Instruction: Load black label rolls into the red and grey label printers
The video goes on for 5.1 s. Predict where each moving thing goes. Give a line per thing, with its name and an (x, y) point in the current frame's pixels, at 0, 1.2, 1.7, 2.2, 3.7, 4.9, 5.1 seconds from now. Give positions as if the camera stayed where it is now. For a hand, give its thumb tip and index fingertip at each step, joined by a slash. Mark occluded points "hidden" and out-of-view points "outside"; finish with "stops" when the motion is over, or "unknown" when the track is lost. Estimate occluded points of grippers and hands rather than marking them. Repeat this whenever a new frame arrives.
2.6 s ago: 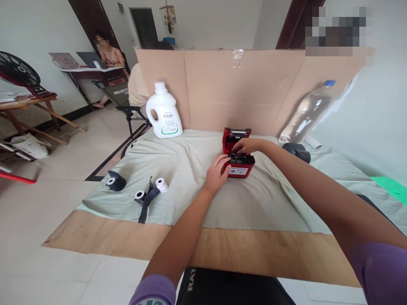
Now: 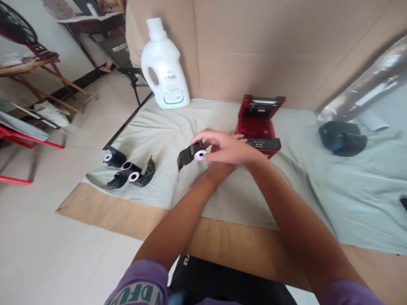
red label printer: (258, 131) (258, 131) (258, 131) (258, 131) (266, 137) (262, 138) (261, 139)
black label roll with white core: (198, 153) (264, 127) (256, 125) (253, 130) hidden hidden hidden
left hand: (241, 148)/(243, 144) (266, 104)/(259, 124) (257, 120)/(250, 119) (248, 129)/(247, 127) (270, 155)/(263, 156) (255, 145)/(258, 141) (248, 134)/(252, 123)
right hand: (201, 159)/(189, 145) (277, 128)/(282, 122) (271, 120)/(266, 113) (265, 132)/(262, 126) (277, 134)/(272, 121) (276, 134)/(267, 121) (276, 134)/(268, 120)

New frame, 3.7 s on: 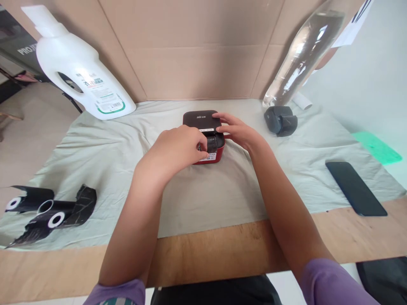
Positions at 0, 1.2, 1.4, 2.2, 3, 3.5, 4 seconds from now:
red label printer: (205, 136) (204, 137) (205, 138) (205, 139) (204, 138) (156, 124) (99, 124)
left hand: (210, 155)/(202, 157) (195, 147)/(200, 141) (188, 135)/(194, 123) (190, 133)/(192, 116) (188, 134)/(187, 117) (135, 125)/(136, 106) (76, 126)/(82, 115)
right hand: (218, 130)/(213, 117) (217, 130)/(210, 117) (218, 129)/(211, 116) (217, 130)/(211, 116) (220, 130)/(215, 122) (156, 144)/(167, 110) (101, 138)/(109, 110)

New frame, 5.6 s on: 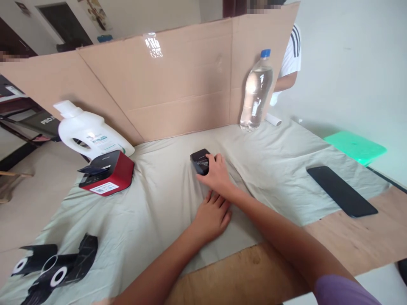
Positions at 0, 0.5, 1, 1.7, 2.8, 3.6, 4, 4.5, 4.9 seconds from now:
grey label printer: (202, 163) (197, 170) (197, 170) (197, 173) (196, 173) (194, 175) (192, 175) (194, 179) (193, 179)
left hand: (230, 213)/(233, 201) (231, 213)/(235, 195) (231, 213)/(235, 195) (220, 204)/(223, 201) (184, 181)/(188, 169) stops
right hand: (200, 173)/(208, 156) (193, 182)/(201, 165) (193, 183)/(201, 158) (202, 165)/(209, 153) (204, 165)/(202, 162) (200, 169)/(200, 166) (200, 169)/(200, 166) (200, 169)/(200, 166) (203, 167)/(200, 165)

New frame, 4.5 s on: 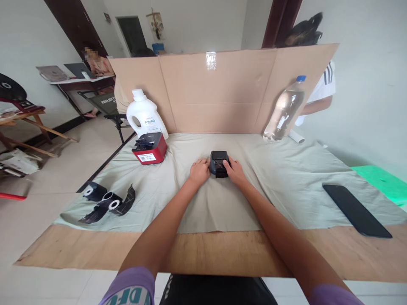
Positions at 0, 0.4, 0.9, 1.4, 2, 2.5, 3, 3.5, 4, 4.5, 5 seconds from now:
grey label printer: (219, 164) (219, 163) (220, 163) (219, 158) (219, 160) (219, 156) stops
black label roll with white core: hidden hidden (220, 162) (220, 162) (220, 160) (214, 149) (208, 148) (186, 170) (185, 174) (183, 170) (184, 169)
left hand: (207, 167)/(210, 159) (207, 164)/(211, 158) (213, 163)/(212, 158) (213, 163)/(212, 158) (212, 163)/(212, 157) (202, 150)/(203, 141) (204, 149)/(208, 142) (189, 173)/(188, 169) (184, 174)/(186, 166) (182, 174)/(181, 166) (182, 172)/(183, 166)
right hand: (224, 159)/(223, 158) (227, 157)/(223, 157) (230, 149)/(224, 149) (223, 148)/(222, 150) (220, 157)/(219, 154) (217, 148)/(214, 146) (208, 148)/(206, 145) (188, 171)/(182, 167) (186, 175)/(176, 170) (183, 178)/(179, 168) (179, 174)/(181, 168)

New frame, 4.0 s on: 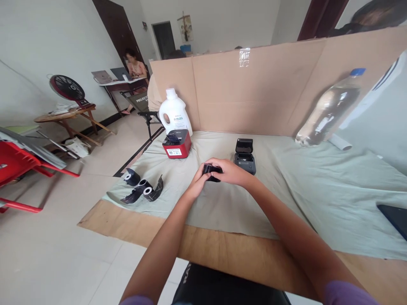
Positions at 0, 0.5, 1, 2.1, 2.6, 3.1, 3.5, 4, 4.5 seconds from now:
black label roll with thin core: (141, 186) (141, 186) (141, 186) (141, 186) (141, 186) (139, 181) (205, 148) (243, 158) (245, 159)
black label roll with white core: (212, 172) (209, 168) (210, 167) (167, 161) (165, 165) stops
left hand: (210, 172)/(212, 165) (210, 172)/(208, 164) (209, 170)/(208, 164) (203, 171)/(205, 166) (206, 172)/(211, 170) (220, 184)/(222, 184) (214, 184)/(216, 189) (227, 187)/(228, 192) (230, 182)/(232, 186)
right hand: (213, 173)/(204, 167) (210, 176)/(206, 166) (206, 171)/(207, 166) (163, 167)/(160, 160) (156, 165)/(153, 158) (139, 183)/(138, 181) (206, 144)/(207, 139) (247, 152)/(242, 150) (247, 154)/(253, 145)

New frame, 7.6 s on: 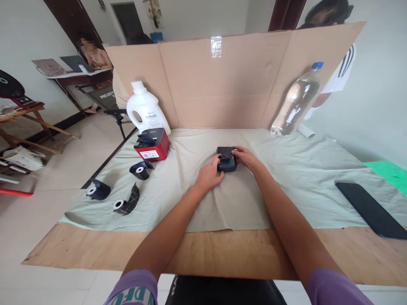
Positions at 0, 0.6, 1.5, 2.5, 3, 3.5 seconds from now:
grey label printer: (226, 159) (226, 158) (219, 157) (288, 145) stops
left hand: (222, 170)/(221, 159) (222, 170)/(227, 156) (220, 172)/(221, 156) (286, 158)/(287, 145) unknown
right hand: (231, 150)/(229, 146) (231, 150)/(230, 147) (223, 155)/(223, 145) (295, 140)/(296, 135) (207, 151)/(210, 131) (146, 153)/(161, 131)

